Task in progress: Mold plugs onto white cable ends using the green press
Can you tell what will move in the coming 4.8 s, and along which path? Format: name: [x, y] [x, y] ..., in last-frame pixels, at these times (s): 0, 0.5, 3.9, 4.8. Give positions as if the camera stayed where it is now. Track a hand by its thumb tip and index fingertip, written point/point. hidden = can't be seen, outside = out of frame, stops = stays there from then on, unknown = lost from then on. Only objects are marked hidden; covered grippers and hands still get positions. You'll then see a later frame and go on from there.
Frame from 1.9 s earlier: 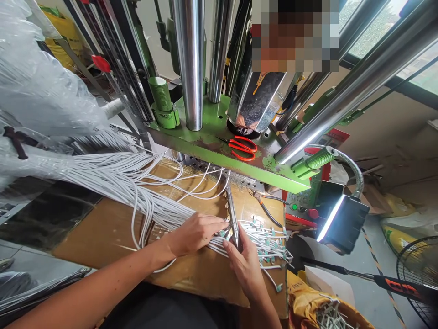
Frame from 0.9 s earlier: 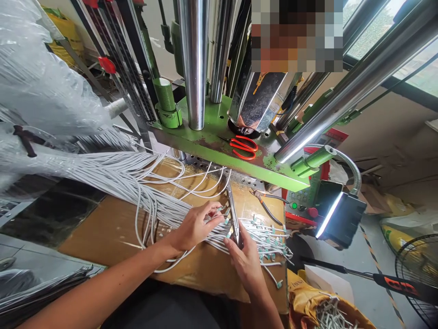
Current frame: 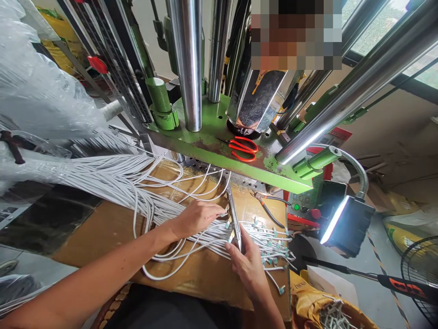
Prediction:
long metal fixture bar: [234, 218] [243, 217] [243, 228] [243, 228]
long metal fixture bar: hidden hidden [234, 161] [251, 228]
small bunch of white cables: [205, 188] [205, 188] [206, 170] [210, 213]
left hand: [218, 212]/[226, 215] [219, 195]/[220, 190] [215, 164]/[220, 173] [225, 211]/[221, 220]
right hand: [228, 241]/[232, 224] [240, 245]/[242, 226] [243, 176]/[246, 186] [261, 231]/[247, 237]

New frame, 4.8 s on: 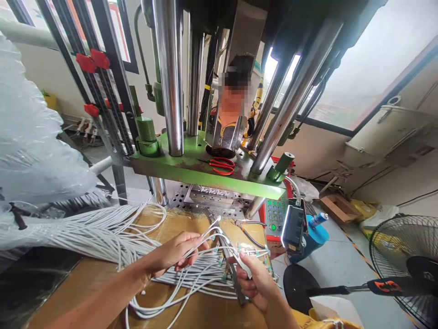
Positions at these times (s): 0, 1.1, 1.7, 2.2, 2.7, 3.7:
long metal fixture bar: [232, 271] [233, 250] [219, 201] hidden hidden hidden
small bunch of white cables: [192, 283] [192, 283] [201, 226] [199, 218] [198, 221] [197, 224]
left hand: [208, 237]/[207, 250] [174, 212]/[177, 202] [202, 204]/[198, 191] [204, 185]/[200, 183] [204, 192]/[203, 191] [200, 194]/[203, 195]
right hand: [241, 250]/[231, 263] [233, 276]/[235, 257] [227, 212]/[228, 202] unknown

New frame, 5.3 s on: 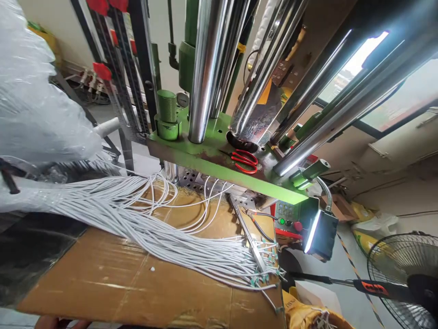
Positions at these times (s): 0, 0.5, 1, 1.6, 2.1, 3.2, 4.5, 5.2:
long metal fixture bar: [248, 236] [248, 236] [248, 236] [243, 220] [240, 216] [244, 225] [227, 235] [227, 234]
small bunch of white cables: hidden hidden hidden hidden hidden [180, 328] [199, 279] [201, 278]

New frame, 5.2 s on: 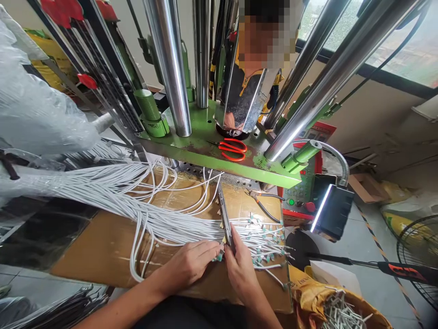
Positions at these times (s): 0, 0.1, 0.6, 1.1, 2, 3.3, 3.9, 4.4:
long metal fixture bar: [224, 215] [225, 216] [225, 219] [226, 219] [225, 218] [238, 221] [238, 220] [240, 228]
small bunch of white cables: [200, 255] [200, 255] [191, 249] [194, 249] [188, 232] [192, 229] [194, 229] [210, 227]
left hand: [207, 256]/[223, 252] [209, 255]/[224, 253] [211, 231]/[210, 229] [209, 236]/[218, 238] [206, 209]/[208, 210] [197, 205]/[197, 202] [222, 209]/[229, 210] [218, 185]/[215, 169]
right hand: [227, 247]/[228, 222] [226, 247]/[228, 221] [218, 247]/[225, 224] [217, 246]/[225, 223] [219, 246]/[223, 224] [234, 249]/[237, 226] [234, 247]/[237, 225] [239, 250]/[243, 234]

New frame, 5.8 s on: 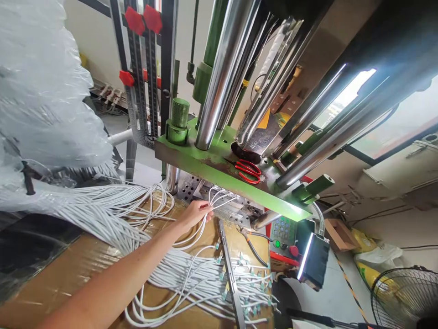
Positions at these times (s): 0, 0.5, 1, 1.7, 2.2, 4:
long metal fixture bar: hidden hidden hidden [237, 232] [234, 237] [241, 246]
long metal fixture bar: [230, 272] [230, 272] [230, 272] [230, 272] [230, 272] [227, 254]
small bunch of white cables: [207, 211] [206, 209] [205, 202] [246, 243] [245, 251] hidden
left hand: [215, 207]/[214, 211] [215, 211]/[215, 209] [210, 200]/[213, 204] [233, 234]/[226, 244] [229, 239]/[219, 250] [174, 199]/[177, 196]

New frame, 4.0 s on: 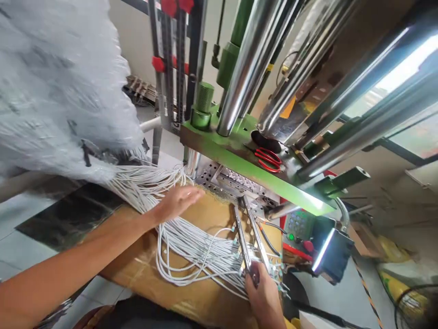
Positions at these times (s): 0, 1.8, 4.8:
small bunch of white cables: [213, 249] [224, 201] [221, 207]
left hand: [200, 182]/[202, 180] [233, 178]/[231, 177] [159, 301]/[168, 298]
right hand: [248, 278]/[248, 268] [257, 191]/[255, 188] [303, 319]/[301, 311]

